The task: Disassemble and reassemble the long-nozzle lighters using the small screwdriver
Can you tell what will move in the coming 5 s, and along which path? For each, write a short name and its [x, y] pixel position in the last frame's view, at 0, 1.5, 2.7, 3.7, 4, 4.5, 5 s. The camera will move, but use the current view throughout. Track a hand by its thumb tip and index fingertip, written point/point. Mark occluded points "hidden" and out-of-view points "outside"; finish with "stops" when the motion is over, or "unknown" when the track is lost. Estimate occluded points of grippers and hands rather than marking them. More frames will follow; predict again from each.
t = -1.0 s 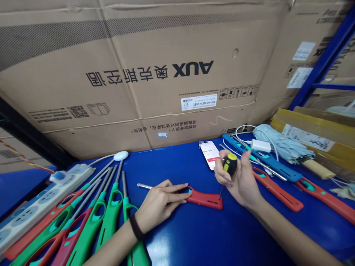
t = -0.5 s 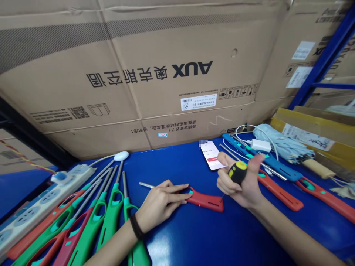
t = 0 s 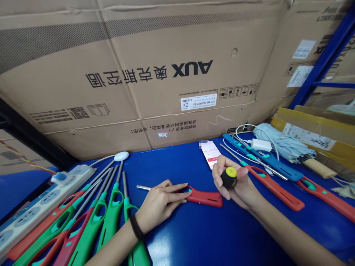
black and yellow screwdriver: [229, 178] [224, 168] [228, 166] [228, 168] [233, 166] [229, 165] [229, 167]
right hand: [248, 168]/[222, 176] [234, 154]/[218, 166] [236, 148]/[222, 166] [238, 152]/[223, 164] [245, 151]/[226, 164] [238, 148]/[223, 164] [236, 148]/[219, 166]

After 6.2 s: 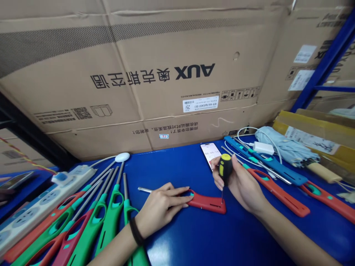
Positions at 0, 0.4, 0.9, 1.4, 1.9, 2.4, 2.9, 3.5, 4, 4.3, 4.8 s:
black and yellow screwdriver: [225, 168] [226, 167] [225, 167] [223, 167] [220, 170] [219, 167] [224, 161] [230, 169] [233, 167] [230, 167] [228, 166]
right hand: [232, 154]/[216, 164] [227, 159]/[219, 163] [229, 158]/[220, 164] [227, 157]/[215, 163] [223, 158]/[211, 167] [222, 156]/[211, 165] [227, 150]/[218, 157] [240, 152]/[223, 168] [242, 149]/[224, 167] [239, 151]/[222, 167] [237, 150]/[216, 165]

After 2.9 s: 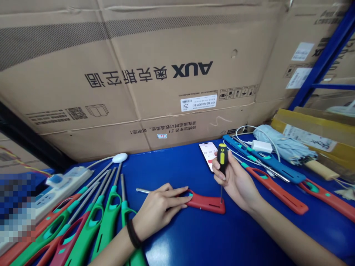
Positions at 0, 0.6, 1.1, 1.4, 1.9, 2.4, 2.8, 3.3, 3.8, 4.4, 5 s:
black and yellow screwdriver: [222, 160] [228, 168] [232, 166] [229, 167] [226, 166] [228, 166] [227, 161] [232, 159] [226, 164] [230, 160] [235, 158]
right hand: [226, 149]/[216, 156] [238, 151]/[222, 168] [241, 148]/[223, 166] [237, 150]/[220, 167] [235, 149]/[214, 165] [236, 149]/[216, 160] [234, 145]/[220, 155] [236, 144]/[227, 151] [232, 146]/[225, 156] [233, 144]/[227, 154] [238, 143]/[233, 153]

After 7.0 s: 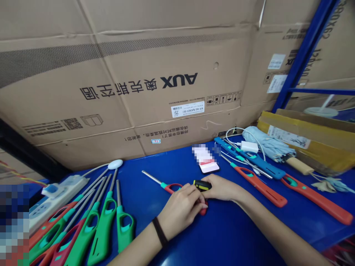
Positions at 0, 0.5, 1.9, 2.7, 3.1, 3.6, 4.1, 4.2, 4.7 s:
red long-nozzle lighter with teal trigger: [181, 193] [183, 195] [179, 194] [181, 193] [181, 193] [186, 198] [184, 199] [184, 199] [183, 194]
black and yellow screwdriver: [204, 185] [203, 187] [203, 186] [202, 188] [202, 188] [204, 188] [202, 189] [202, 190] [195, 193]
tiny silver screw: hidden hidden hidden hidden hidden [179, 215] [172, 218] stops
left hand: [204, 204]/[203, 208] [206, 203]/[202, 207] [199, 202]/[202, 204] [204, 202]/[205, 205] [205, 202]/[205, 205] [176, 213]/[181, 214] [169, 198]/[176, 191] [171, 200]/[180, 190] [174, 195]/[175, 187]
right hand: [202, 197]/[205, 196] [204, 199]/[205, 197] [207, 197]/[206, 197] [209, 196]/[204, 198] [207, 197]/[205, 199] [195, 203]/[207, 196] [193, 200]/[204, 197] [192, 202]/[203, 199] [190, 204]/[193, 196]

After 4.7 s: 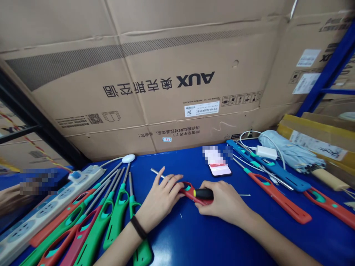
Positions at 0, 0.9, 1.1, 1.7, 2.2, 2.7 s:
red long-nozzle lighter with teal trigger: [192, 194] [190, 196] [189, 196] [190, 196] [194, 188] [198, 181]
black and yellow screwdriver: [205, 194] [206, 197] [203, 199] [205, 200] [202, 191] [203, 183]
left hand: [183, 194]/[185, 186] [171, 179]/[175, 176] [171, 178]/[174, 177] [174, 179]/[177, 178] [182, 162]/[186, 164] [192, 152]/[193, 153]
right hand: [199, 205]/[203, 197] [192, 209]/[201, 204] [191, 211]/[206, 207] [194, 211]/[206, 210] [194, 198]/[201, 196] [200, 191]/[203, 189]

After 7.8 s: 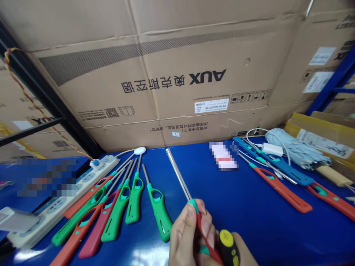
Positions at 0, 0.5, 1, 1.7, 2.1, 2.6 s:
red long-nozzle lighter with teal trigger: [204, 240] [204, 233] [215, 232] [194, 190] [194, 200] [186, 208]
black and yellow screwdriver: hidden hidden hidden [206, 167] [205, 172] [199, 182]
left hand: [193, 203]/[204, 213] [194, 189]/[204, 196] [190, 165]/[203, 169] [194, 173]/[192, 180] [189, 181]/[192, 187] [191, 194]/[185, 197]

